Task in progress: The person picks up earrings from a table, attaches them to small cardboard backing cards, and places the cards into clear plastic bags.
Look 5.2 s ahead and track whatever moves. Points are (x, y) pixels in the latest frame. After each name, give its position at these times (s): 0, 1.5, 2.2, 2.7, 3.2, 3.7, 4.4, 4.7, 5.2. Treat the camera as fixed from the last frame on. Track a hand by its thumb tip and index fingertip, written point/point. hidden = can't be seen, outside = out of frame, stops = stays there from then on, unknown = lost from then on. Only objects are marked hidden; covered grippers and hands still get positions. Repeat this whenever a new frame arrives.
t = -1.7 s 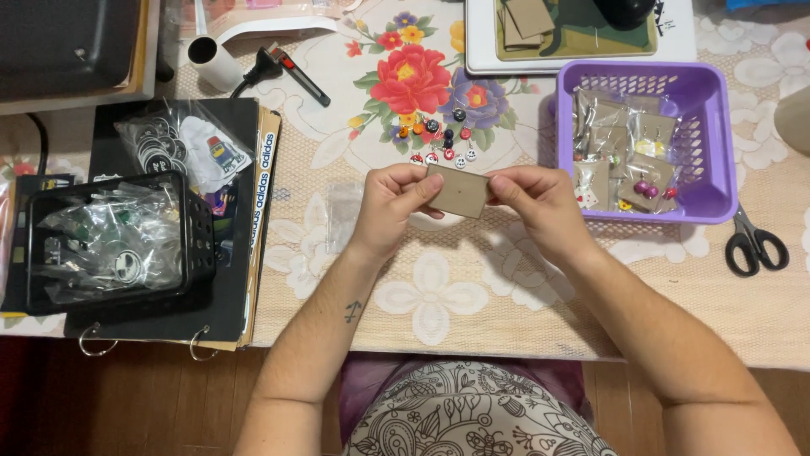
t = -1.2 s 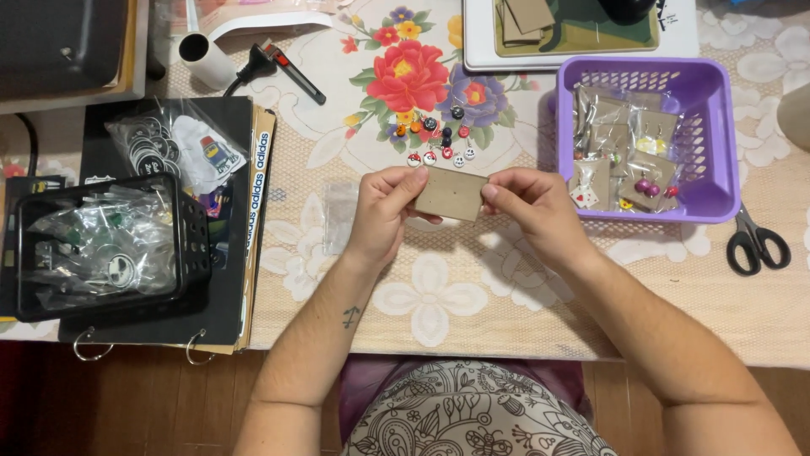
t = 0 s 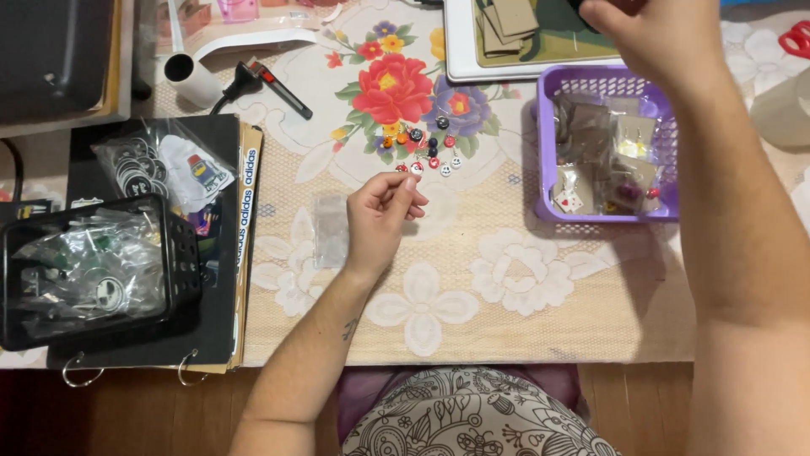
brown cardboard earring backing card: (572, 189) (487, 215) (416, 198) (426, 184) (432, 185) stops
small clear plastic bag: (572, 186) (489, 212) (415, 196) (421, 181) (428, 184) (432, 182) stops
playing-card earring: (572, 201) (483, 231) (415, 214) (436, 197) (443, 192) (447, 189) stops
playing-card earring: (564, 203) (476, 232) (407, 218) (434, 200) (441, 196) (446, 195) stops
left hand: (413, 181)/(420, 180) (428, 203)/(437, 174) (406, 174)/(401, 175) (399, 168)/(382, 153) (392, 163)/(410, 170) (400, 174)/(400, 166) (408, 183)/(413, 171) (403, 185)/(411, 169) (405, 185)/(417, 192)
right hand: (585, 8)/(610, 19) (496, 246)/(495, 190) (438, 229)/(442, 188) (440, 191)/(445, 181) (452, 181)/(452, 172) (457, 177)/(454, 166) (465, 168)/(457, 164) stops

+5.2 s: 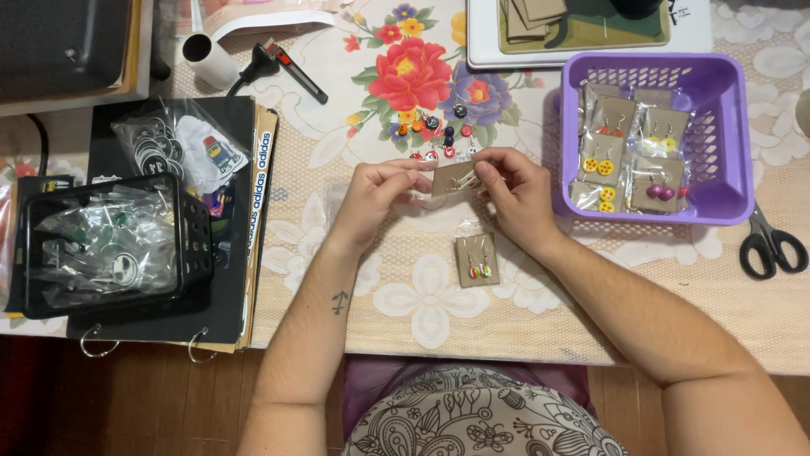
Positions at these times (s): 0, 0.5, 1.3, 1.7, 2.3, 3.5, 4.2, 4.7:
brown cardboard earring backing card: (454, 177) (452, 181) (401, 156) (421, 170) (422, 160) (394, 146) (396, 134) (395, 135)
small clear plastic bag: (452, 179) (454, 181) (452, 194) (435, 212) (427, 211) stops
playing-card earring: (467, 177) (464, 181) (399, 168) (416, 181) (424, 172) (435, 125) hidden hidden
playing-card earring: (466, 184) (462, 186) (393, 171) (412, 184) hidden hidden (390, 162) (392, 161)
left hand: (420, 175)/(433, 183) (435, 189)/(435, 180) (380, 144)/(379, 144) (412, 158)/(408, 154) (418, 166)/(418, 162) (378, 151)/(381, 160) (381, 147)/(386, 150) (384, 149)/(390, 152)
right hand: (483, 162)/(477, 156) (479, 164)/(474, 156) (484, 182)/(482, 176) (466, 194)/(467, 183) (426, 163)/(432, 166) (441, 107)/(440, 112) (393, 157)/(394, 153) (393, 155)/(403, 162)

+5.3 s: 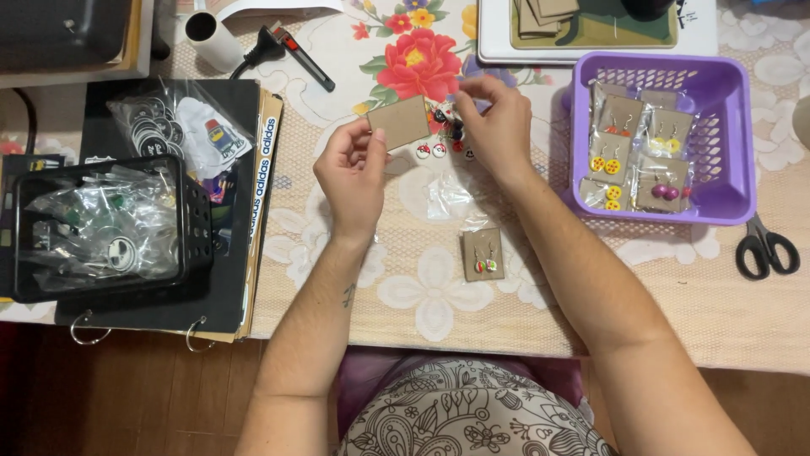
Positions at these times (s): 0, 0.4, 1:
brown cardboard earring backing card: (399, 123) (412, 135) (429, 150)
left hand: (379, 133)/(378, 123) (402, 138)/(401, 131) (421, 144)/(411, 131)
right hand: (460, 92)/(454, 92) (406, 142)/(405, 131) (442, 144)/(433, 135)

